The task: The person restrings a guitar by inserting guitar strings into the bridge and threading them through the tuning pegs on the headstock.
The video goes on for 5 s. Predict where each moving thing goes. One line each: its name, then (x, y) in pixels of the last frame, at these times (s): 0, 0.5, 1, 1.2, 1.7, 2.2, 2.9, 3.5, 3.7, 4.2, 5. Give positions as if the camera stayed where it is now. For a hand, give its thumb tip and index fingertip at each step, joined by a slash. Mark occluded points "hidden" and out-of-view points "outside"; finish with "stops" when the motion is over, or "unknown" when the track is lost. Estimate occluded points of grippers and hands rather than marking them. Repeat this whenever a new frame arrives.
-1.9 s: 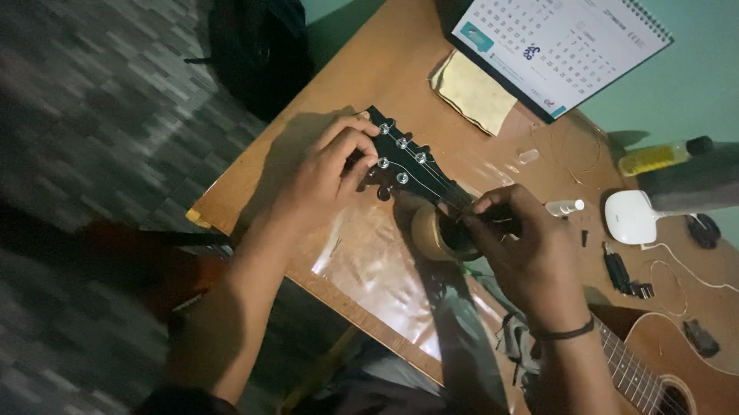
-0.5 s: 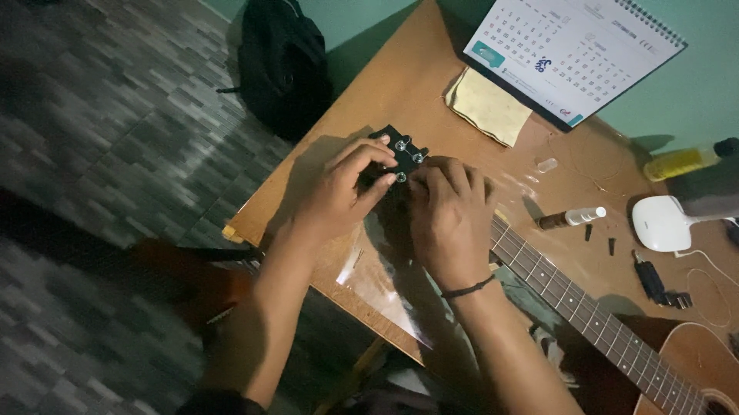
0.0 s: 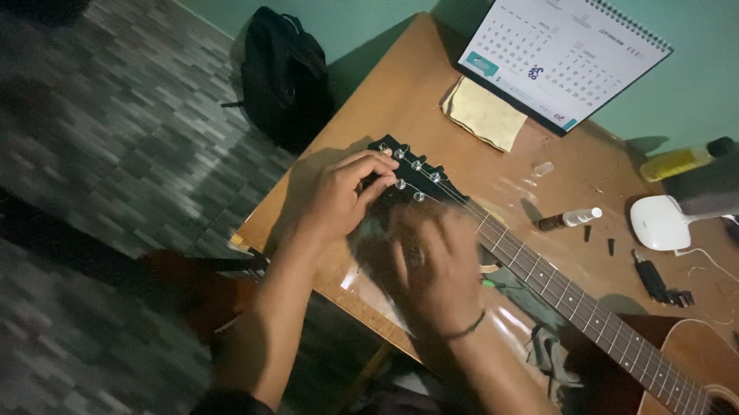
right hand: (394, 234)/(399, 216) (385, 207)/(377, 206) (383, 198)/(386, 207) (396, 202)/(370, 216) (390, 201)/(371, 217) (390, 208)/(379, 207) (379, 196)/(391, 207) (382, 194)/(385, 208) (377, 195)/(383, 209) (389, 201)/(372, 204) (395, 203)/(374, 205)

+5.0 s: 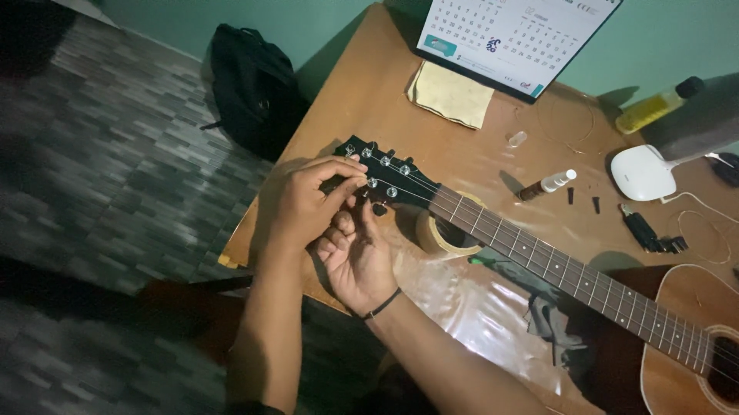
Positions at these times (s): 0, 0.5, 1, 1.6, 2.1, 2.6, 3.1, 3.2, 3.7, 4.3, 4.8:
left hand: (362, 175)/(363, 178) (361, 172)/(360, 174) (362, 177)/(364, 177) (364, 183)/(368, 179) (372, 179)/(375, 147) (372, 179)/(373, 148) (373, 181)/(369, 157) stops
right hand: (370, 200)/(348, 206) (368, 203)/(346, 209) (359, 196)/(365, 209) (372, 200)/(354, 203) (362, 195)/(368, 207) (374, 199)/(354, 196) (371, 199)/(359, 205) (372, 206)/(350, 206) (368, 192)/(361, 204) (371, 203)/(353, 195) (360, 199)/(354, 216)

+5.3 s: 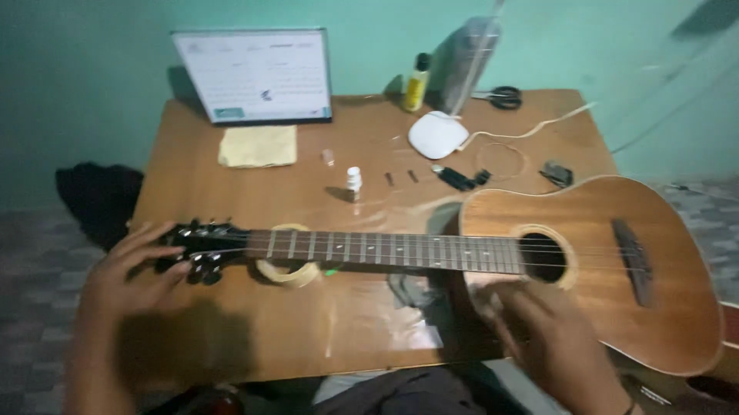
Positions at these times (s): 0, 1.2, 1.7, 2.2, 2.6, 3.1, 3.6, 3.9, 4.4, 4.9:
bronze guitar string: (500, 161) (500, 161) (503, 161) (578, 129) outside (538, 405) (526, 374) (519, 363) (545, 359) (532, 350)
left hand: (183, 271)/(179, 255) (464, 294)/(464, 273) (482, 310)/(481, 286) (514, 326)/(515, 308) outside/(579, 401) outside/(533, 402) (537, 378)/(531, 370) (523, 360)/(516, 355) (588, 406)/(550, 340) (538, 352)/(528, 354)
right hand: (493, 318)/(485, 295) (542, 178)/(538, 167) (523, 177)/(521, 172) (646, 149)/(668, 177) (707, 400)/outside (596, 373)/(602, 363) (555, 401)/(551, 387) (575, 388)/(572, 379) (553, 383)/(559, 375) (558, 373)/(553, 335)

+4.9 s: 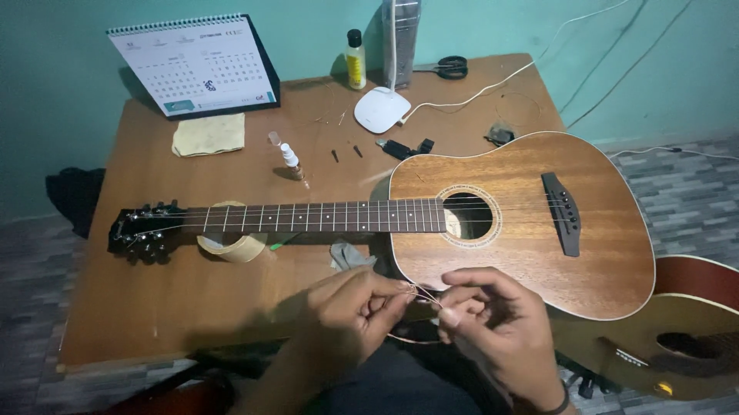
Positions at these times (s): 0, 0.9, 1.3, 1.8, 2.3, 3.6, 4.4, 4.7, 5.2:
bronze guitar string: (423, 296) (413, 298) (415, 298) (406, 300) (410, 300) (395, 265) (400, 265) (433, 290) (390, 329)
left hand: (409, 293)/(400, 296) (417, 307)/(407, 314) (404, 297)/(413, 297) (378, 282)/(384, 290) (397, 292)/(389, 290) (304, 254)/(367, 281) (360, 272)/(375, 291) (358, 270)/(374, 286) (361, 268)/(384, 276)
right hand: (441, 315)/(443, 281) (425, 297)/(454, 318) (441, 286)/(438, 298) (449, 316)/(451, 318) (433, 300)/(433, 276) (476, 292)/(440, 279) (435, 283)/(446, 269) (463, 287)/(456, 288) (447, 292)/(433, 296)

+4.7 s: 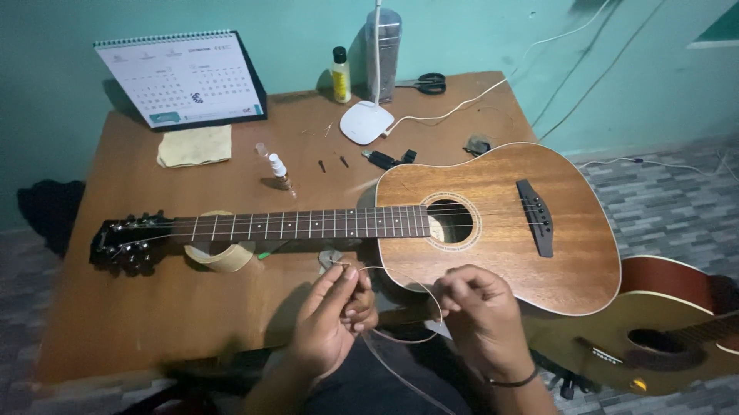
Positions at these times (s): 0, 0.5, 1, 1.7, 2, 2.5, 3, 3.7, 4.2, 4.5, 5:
bronze guitar string: (423, 288) (382, 326) (420, 341) (371, 324) (340, 303) (257, 323) (260, 391) (433, 232) (425, 232) (418, 236) (391, 244)
left hand: (350, 271)/(365, 287) (353, 269)/(375, 276) (367, 314)/(366, 341) (422, 387)/(428, 397) (329, 276)/(373, 314) (213, 250)/(232, 291) (124, 351)/(191, 371) (433, 246)/(443, 243) (419, 239)/(433, 246) (417, 243)/(425, 244) (403, 236)/(407, 222)
right hand: (451, 285)/(444, 286) (436, 290)/(423, 296) (451, 299)/(439, 297) (419, 298)/(412, 306) (467, 270)/(455, 280) (441, 312)/(425, 278) outside (573, 229)/(574, 217) (566, 222)/(562, 212) (564, 224)/(550, 218) (523, 238)/(530, 236)

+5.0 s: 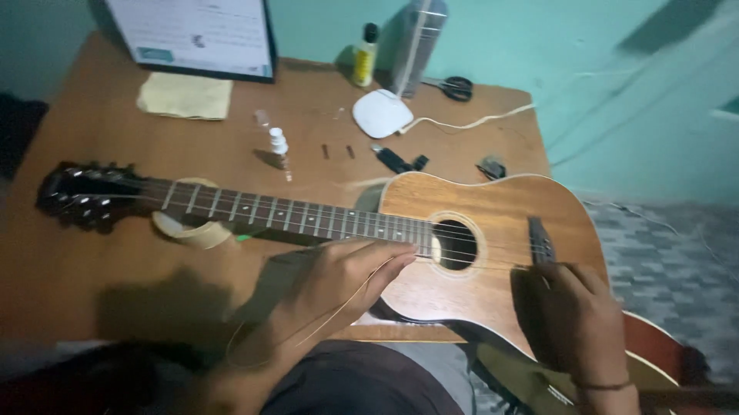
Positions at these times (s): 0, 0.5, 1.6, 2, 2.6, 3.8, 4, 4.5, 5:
bronze guitar string: (387, 263) (387, 268) (423, 256) (393, 256) (404, 241) (390, 241) (395, 246) stops
black bridge pin: (326, 151) (326, 151) (326, 151) (583, 253) (550, 274) hidden hidden hidden hidden
small gray metal tool: (492, 168) (492, 168) (492, 168) (492, 168) (492, 168) (492, 168) (492, 168) (516, 136) (553, 267)
left hand: (408, 265)/(415, 248) (424, 255)/(425, 257) (429, 253)/(429, 275) (426, 257)/(424, 258) (427, 243)/(426, 249) (427, 246)/(424, 244) (430, 245)/(425, 249) (426, 251)/(424, 252) (427, 254)/(425, 256)
right hand: (525, 283)/(532, 283) (474, 286)/(462, 277) (351, 141)/(345, 137) (586, 251)/(599, 246) (559, 282)/(565, 272) (551, 244)/(558, 255) (525, 160)/(528, 159) (511, 146)/(517, 144) (561, 281)/(561, 277)

